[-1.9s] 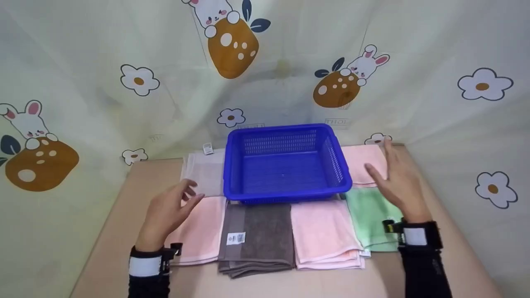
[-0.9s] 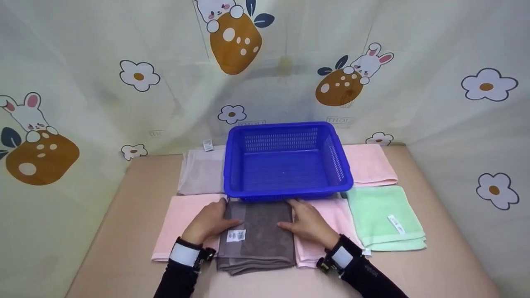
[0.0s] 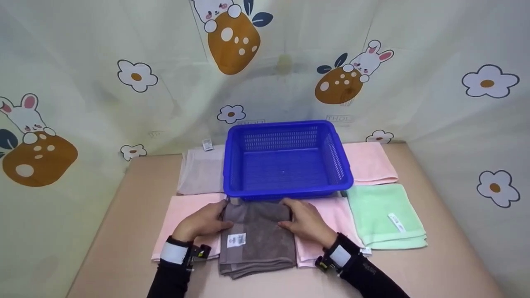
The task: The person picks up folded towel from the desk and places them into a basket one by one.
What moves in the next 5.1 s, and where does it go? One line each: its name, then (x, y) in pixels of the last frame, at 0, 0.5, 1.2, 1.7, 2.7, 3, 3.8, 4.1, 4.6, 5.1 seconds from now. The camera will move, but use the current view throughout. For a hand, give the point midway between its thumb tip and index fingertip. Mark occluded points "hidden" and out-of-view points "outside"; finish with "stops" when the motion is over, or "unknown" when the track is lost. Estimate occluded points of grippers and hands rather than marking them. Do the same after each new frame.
dark brown folded towel: (258, 237) (255, 234) (253, 219) (256, 186) (263, 154) (265, 158) (267, 166) stops
left hand: (230, 217) (216, 225) (213, 202) (215, 173) (239, 147) (241, 154) (253, 170) (253, 170) (254, 176) (256, 176)
right hand: (275, 219) (276, 218) (279, 204) (283, 166) (283, 129) (281, 137) (279, 153) (280, 156) (281, 160) (281, 164)

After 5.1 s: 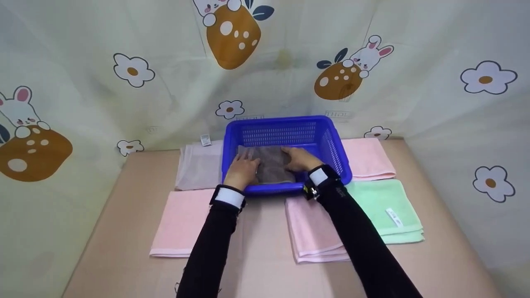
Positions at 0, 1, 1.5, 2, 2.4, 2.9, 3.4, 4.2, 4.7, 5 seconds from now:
pink folded towel: (182, 222) (182, 222) (182, 222) (182, 222) (182, 222) (182, 222) (182, 222) (201, 226) (222, 236) (231, 242)
left hand: (255, 172) (259, 172) (257, 172) (260, 161) (255, 165) (191, 175) (151, 202) (174, 221) (197, 227) (203, 231)
right hand: (280, 160) (281, 163) (281, 163) (282, 160) (274, 153) (251, 190) (249, 187) (253, 189) stops

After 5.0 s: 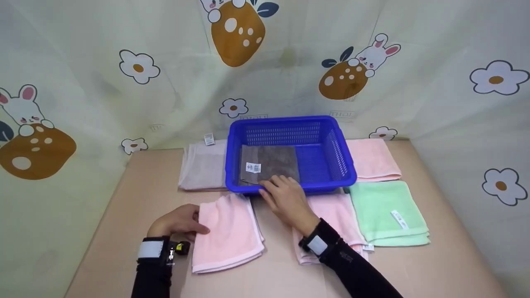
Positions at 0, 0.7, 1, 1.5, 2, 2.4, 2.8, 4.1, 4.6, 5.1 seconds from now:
pink folded towel: (229, 233) (245, 242) (246, 242) (244, 240) (244, 239) (246, 239) (246, 239) (260, 187) (264, 170) (265, 149)
left hand: (205, 230) (225, 231) (226, 229) (226, 229) (225, 227) (223, 231) (222, 234) (227, 182) (225, 167) (238, 149)
right hand: (256, 189) (256, 189) (256, 191) (256, 212) (265, 223) (264, 219) (263, 222) (281, 174) (286, 160) (285, 139)

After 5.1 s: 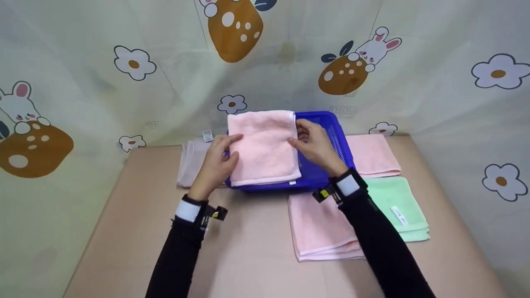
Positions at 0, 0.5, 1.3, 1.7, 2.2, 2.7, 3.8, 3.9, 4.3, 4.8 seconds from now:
pink folded towel: (263, 148) (266, 146) (270, 156) stops
left hand: (236, 146) (241, 143) (245, 156) (247, 159) (250, 161) (250, 161) (250, 161) (250, 161) (254, 157) (274, 170)
right hand: (284, 135) (286, 141) (286, 144) (283, 152) stops

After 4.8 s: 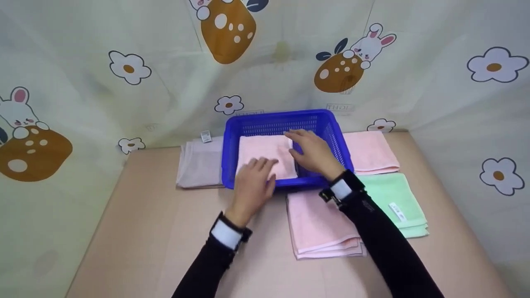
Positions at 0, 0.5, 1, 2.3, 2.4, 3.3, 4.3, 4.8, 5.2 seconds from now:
light grey folded towel: (200, 163) (200, 163) (200, 163) (203, 196) (202, 208) (208, 228) (254, 235) (254, 235) (256, 240)
left hand: (272, 170) (270, 197) (220, 165) (181, 217) (179, 227) (185, 227) (231, 236) (232, 233) (229, 240)
right hand: (283, 145) (297, 170) (296, 182) (296, 182) (296, 182) (296, 182) (296, 182) (291, 189) (275, 216)

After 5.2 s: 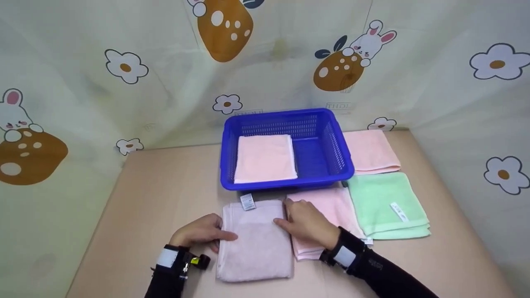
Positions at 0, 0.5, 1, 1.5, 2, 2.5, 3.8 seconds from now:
light grey folded towel: (255, 241) (256, 242) (256, 243) (254, 246) (255, 241) (258, 224) (260, 141)
left hand: (228, 242) (229, 244) (228, 245) (226, 246) (225, 241) (228, 226) (233, 138)
right hand: (274, 216) (269, 217) (264, 218) (264, 218) (264, 213) (271, 196) (278, 120)

